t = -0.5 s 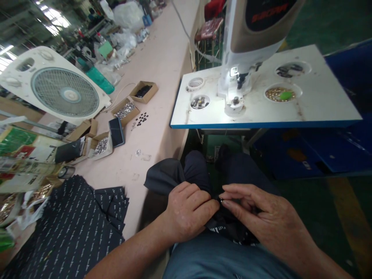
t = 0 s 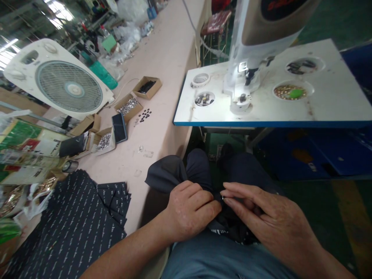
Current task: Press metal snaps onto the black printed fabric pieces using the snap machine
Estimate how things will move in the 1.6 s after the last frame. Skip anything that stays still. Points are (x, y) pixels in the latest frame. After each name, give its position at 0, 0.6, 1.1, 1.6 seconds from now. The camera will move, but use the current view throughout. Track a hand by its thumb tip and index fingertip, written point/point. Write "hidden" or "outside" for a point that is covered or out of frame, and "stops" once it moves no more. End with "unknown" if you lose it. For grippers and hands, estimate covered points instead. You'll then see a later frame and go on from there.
black printed fabric piece: (220, 225) (220, 220) (220, 213) (214, 210)
left hand: (216, 207)/(220, 205) (215, 206)/(220, 204) (203, 200)/(215, 198) (219, 205)/(207, 200)
right hand: (233, 196)/(223, 186) (230, 200)/(214, 188) (224, 229)/(218, 184) (224, 199)/(209, 184)

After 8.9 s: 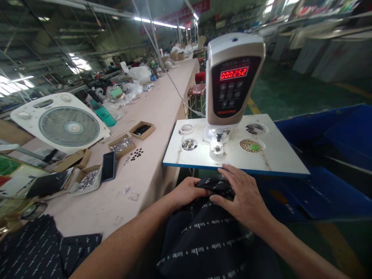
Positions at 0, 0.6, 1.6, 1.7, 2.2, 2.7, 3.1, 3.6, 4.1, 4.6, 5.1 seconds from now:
black printed fabric piece: (209, 236) (216, 222) (234, 172) (234, 172) (234, 172) (231, 171) (228, 173) stops
left hand: (213, 194)/(210, 193) (212, 197)/(207, 197) (217, 150)/(215, 151) (218, 149)/(215, 150) (217, 146)/(216, 146) (217, 147)/(216, 147) (217, 147)/(213, 149) (213, 146)/(210, 150) stops
right hand: (212, 191)/(216, 172) (212, 200)/(208, 177) (220, 148)/(220, 152) (220, 147)/(220, 151) (220, 143)/(221, 148) (221, 142)/(219, 143) (220, 143)/(218, 145) (222, 143)/(220, 144) stops

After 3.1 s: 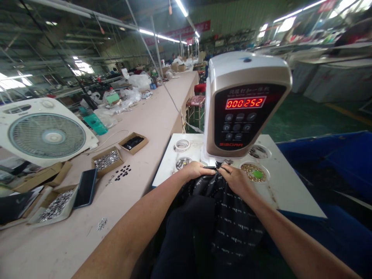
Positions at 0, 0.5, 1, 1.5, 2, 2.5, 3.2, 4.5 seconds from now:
black printed fabric piece: (227, 208) (226, 204) (225, 204) (225, 204) (224, 204) (223, 206) (214, 248) outside
left hand: (214, 173)/(210, 175) (209, 171)/(207, 175) (210, 172)/(207, 174) (210, 172)/(207, 174) (209, 172)/(207, 173) (209, 174)/(207, 174) (209, 208)/(208, 208) outside
right hand: (218, 168)/(215, 170) (220, 168)/(218, 167) (222, 168)/(220, 169) (222, 168)/(220, 167) (221, 168)/(219, 166) (222, 168)/(219, 166) (220, 194)/(214, 191) outside

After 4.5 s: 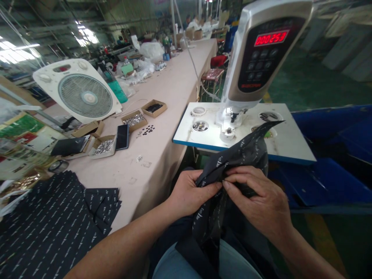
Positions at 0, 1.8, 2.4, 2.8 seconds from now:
left hand: (223, 184)/(217, 190) (205, 182)/(207, 181) (206, 188)/(209, 185) (207, 190)/(210, 187)

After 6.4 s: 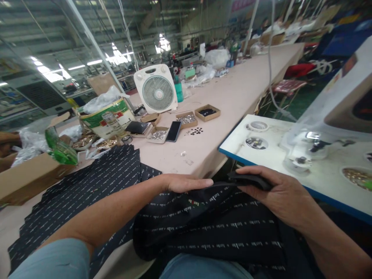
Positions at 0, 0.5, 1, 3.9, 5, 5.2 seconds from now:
black printed fabric piece: (212, 225) (230, 216) (242, 226) hidden (264, 262) (264, 263)
left hand: (213, 183)/(207, 199) (224, 188)/(222, 183) (216, 195)/(214, 193) (245, 208)/(243, 204) (247, 233)/(259, 238) (251, 234)/(258, 240)
right hand: (238, 184)/(236, 174) (231, 187)/(232, 159) (239, 196)/(240, 200) (211, 143)/(214, 146) (276, 239)/(269, 225) (274, 242)/(266, 225)

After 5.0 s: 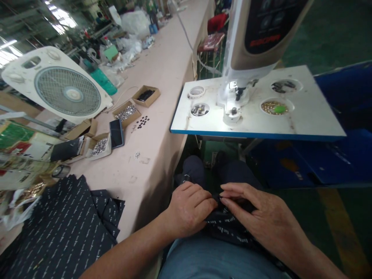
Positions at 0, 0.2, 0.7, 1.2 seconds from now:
black printed fabric piece: (224, 225) (223, 227) (218, 224) (219, 218)
right hand: (228, 197)/(220, 188) (227, 200)/(219, 189) (223, 202)/(210, 193) (219, 229)/(210, 193)

